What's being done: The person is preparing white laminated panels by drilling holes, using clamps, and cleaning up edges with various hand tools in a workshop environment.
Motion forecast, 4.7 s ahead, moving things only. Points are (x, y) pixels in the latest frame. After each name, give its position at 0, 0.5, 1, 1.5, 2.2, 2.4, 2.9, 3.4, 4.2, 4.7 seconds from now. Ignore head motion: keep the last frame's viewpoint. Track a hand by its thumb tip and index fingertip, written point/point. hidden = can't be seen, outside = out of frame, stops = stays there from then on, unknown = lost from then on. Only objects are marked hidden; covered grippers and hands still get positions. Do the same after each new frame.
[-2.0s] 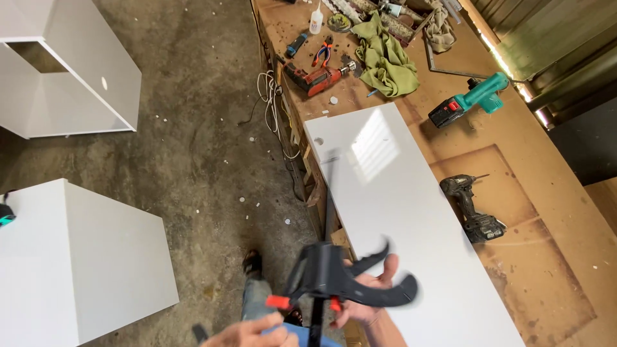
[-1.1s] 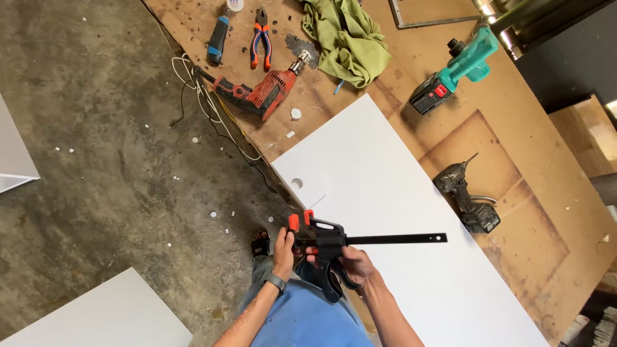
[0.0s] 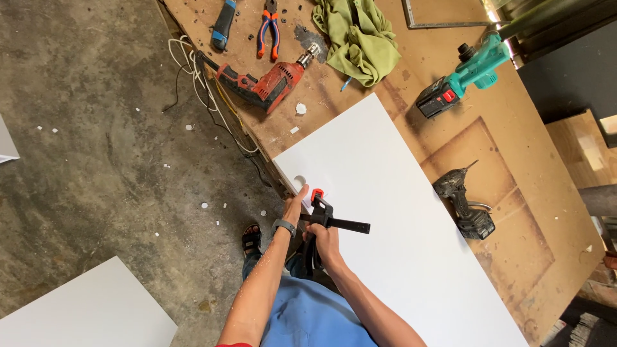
left hand: (306, 186)/(307, 200) (302, 187)/(297, 198) (291, 167)/(278, 145) (284, 165)/(272, 152) (283, 163)/(277, 152) (283, 163)/(276, 152) (301, 186)/(286, 194) (304, 189)/(298, 205) (303, 189)/(302, 205) (302, 190)/(308, 203)
right hand: (311, 227)/(306, 230) (313, 226)/(308, 228) (311, 223)/(307, 224) (311, 226)/(307, 227) (311, 229)/(307, 231) (311, 229)/(307, 232) (312, 228)/(308, 232) (314, 228)/(309, 229) (307, 227)/(313, 215) (314, 240)/(313, 225)

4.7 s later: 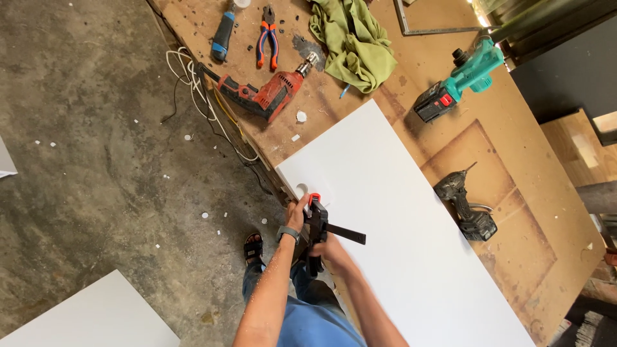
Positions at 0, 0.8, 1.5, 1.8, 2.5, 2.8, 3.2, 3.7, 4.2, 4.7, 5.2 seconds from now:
black bar clamp with red pads: (318, 226) (324, 233) (324, 233) (324, 233) (324, 233) (324, 233) (324, 233) (328, 226) (329, 221) stops
left hand: (306, 193)/(311, 206) (310, 197)/(307, 196) (311, 201)/(293, 197) (310, 204)/(308, 208) (311, 207)/(311, 210) (311, 205)/(311, 207) (310, 192)/(294, 198) (311, 194)/(309, 201) stops
right hand: (318, 243)/(317, 228) (286, 187)/(291, 153) (285, 187)/(287, 156) (286, 186)/(288, 155) (286, 186)/(289, 153) (283, 187)/(287, 150) (354, 224)/(355, 209) (310, 253)/(311, 250) (307, 244)/(313, 252) (303, 248)/(315, 251) (304, 246)/(316, 248)

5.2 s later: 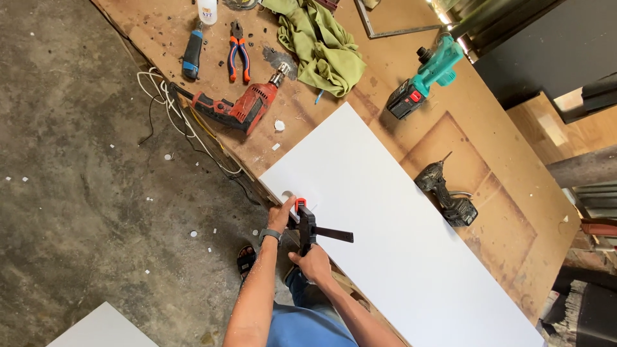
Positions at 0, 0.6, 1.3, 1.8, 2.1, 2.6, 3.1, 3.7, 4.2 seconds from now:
black bar clamp with red pads: (308, 227) (308, 227) (301, 212) stops
red corded drill: (249, 106) (249, 106) (249, 106) (242, 118) (260, 164) (308, 218) (303, 222) (298, 211) (299, 207)
left hand: (293, 198)/(292, 209) (293, 197)/(286, 211) (249, 165)/(246, 165) (253, 120)/(239, 87) (268, 156)/(255, 141) (264, 173)/(248, 172) (277, 187)/(250, 179) (276, 186)/(252, 180) (275, 185)/(246, 178)
right hand: (290, 256)/(303, 256) (291, 253)/(302, 251) (325, 257)/(319, 249) (273, 304)/(270, 301) (216, 233)/(267, 203) (287, 239)/(319, 215) (291, 241)/(324, 220) (291, 229)/(320, 209) (292, 226)/(322, 206)

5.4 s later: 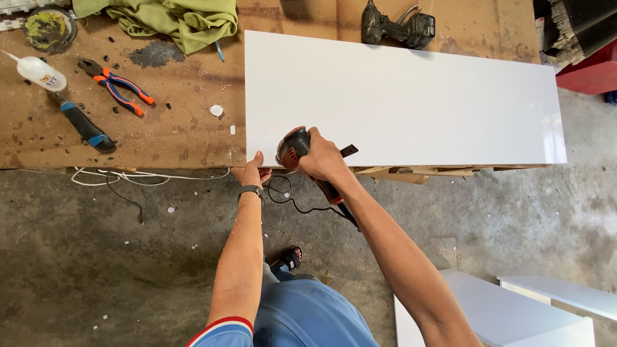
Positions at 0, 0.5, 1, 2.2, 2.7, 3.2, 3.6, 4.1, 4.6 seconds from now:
black bar clamp with red pads: (337, 156) (337, 156) (337, 156) (337, 156) (337, 156) (319, 171) (329, 167) (436, 193) (562, 265)
small white drilling template with a round hole: (287, 155) (287, 155) (287, 155) (287, 155) (287, 155) (287, 155) (290, 159) (301, 151) (438, 159)
red corded drill: (296, 149) (297, 148) (296, 147) (294, 185) (218, 149) (220, 141) (204, 145) (204, 145) hidden
left hand: (261, 152)/(242, 165) (261, 152)/(235, 167) (260, 151)/(236, 167) (261, 174)/(274, 165) (229, 140)/(204, 131) (229, 134)/(206, 119) (275, 168)/(277, 136) (291, 173)/(279, 138) (442, 160)/(437, 156)
right hand: (310, 169)/(312, 136) (310, 167)/(313, 136) (308, 163)/(313, 134) (291, 219)/(308, 186) (345, 199)/(357, 168) (315, 189)/(319, 176) (311, 178)/(307, 175) (403, 213)/(388, 210) (511, 274)/(505, 263)

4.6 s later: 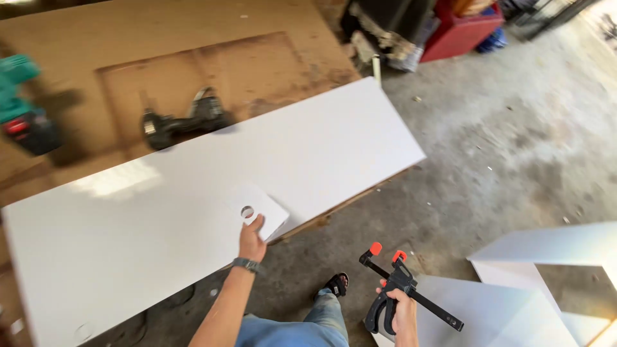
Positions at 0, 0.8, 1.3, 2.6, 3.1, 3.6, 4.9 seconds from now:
black bar clamp with red pads: (401, 282) (516, 246) (536, 202) (390, 88) (367, 103) (344, 117) (344, 117)
small white drilling template with a round hole: (260, 213) (382, 159) (367, 177) (368, 170) (378, 170) (375, 177) hidden
long white laminated panel: (207, 212) (207, 212) (284, 186) (392, 106) (392, 106) (354, 128) (352, 80)
left hand: (258, 216)/(258, 211) (405, 158)/(405, 173) (409, 167)/(408, 162) (377, 171)/(356, 186) (390, 175)/(387, 182) (401, 163)/(393, 178) outside
right hand: (390, 294)/(387, 280) (501, 261)/(493, 252) (525, 213)/(513, 207) (392, 96)/(377, 79) (380, 106)/(356, 97) (345, 98)/(335, 86) (388, 87)/(366, 96)

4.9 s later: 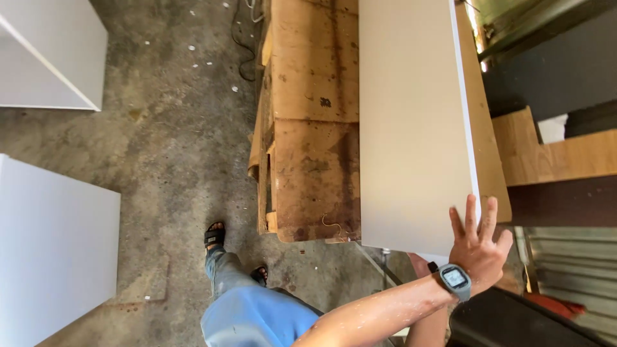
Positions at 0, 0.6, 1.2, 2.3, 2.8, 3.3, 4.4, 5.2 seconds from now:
black bar clamp with red pads: (360, 224) (360, 224) (360, 224) (360, 224) outside outside outside (422, 240)
small white drilling template with a round hole: hidden hidden (320, 222) (316, 237) (330, 233) (344, 229) (342, 232) (341, 222)
long white laminated panel: (415, 87) (422, 101) (376, 118) (353, 115) stops
left hand: (491, 249)/(495, 242) (466, 259)/(477, 223) (283, 235)/(277, 224) (321, 271)/(323, 262) unknown
right hand: (385, 249)/(378, 236) (384, 253)/(387, 230) (332, 207)/(332, 189) outside outside outside outside (423, 258)/(437, 223)

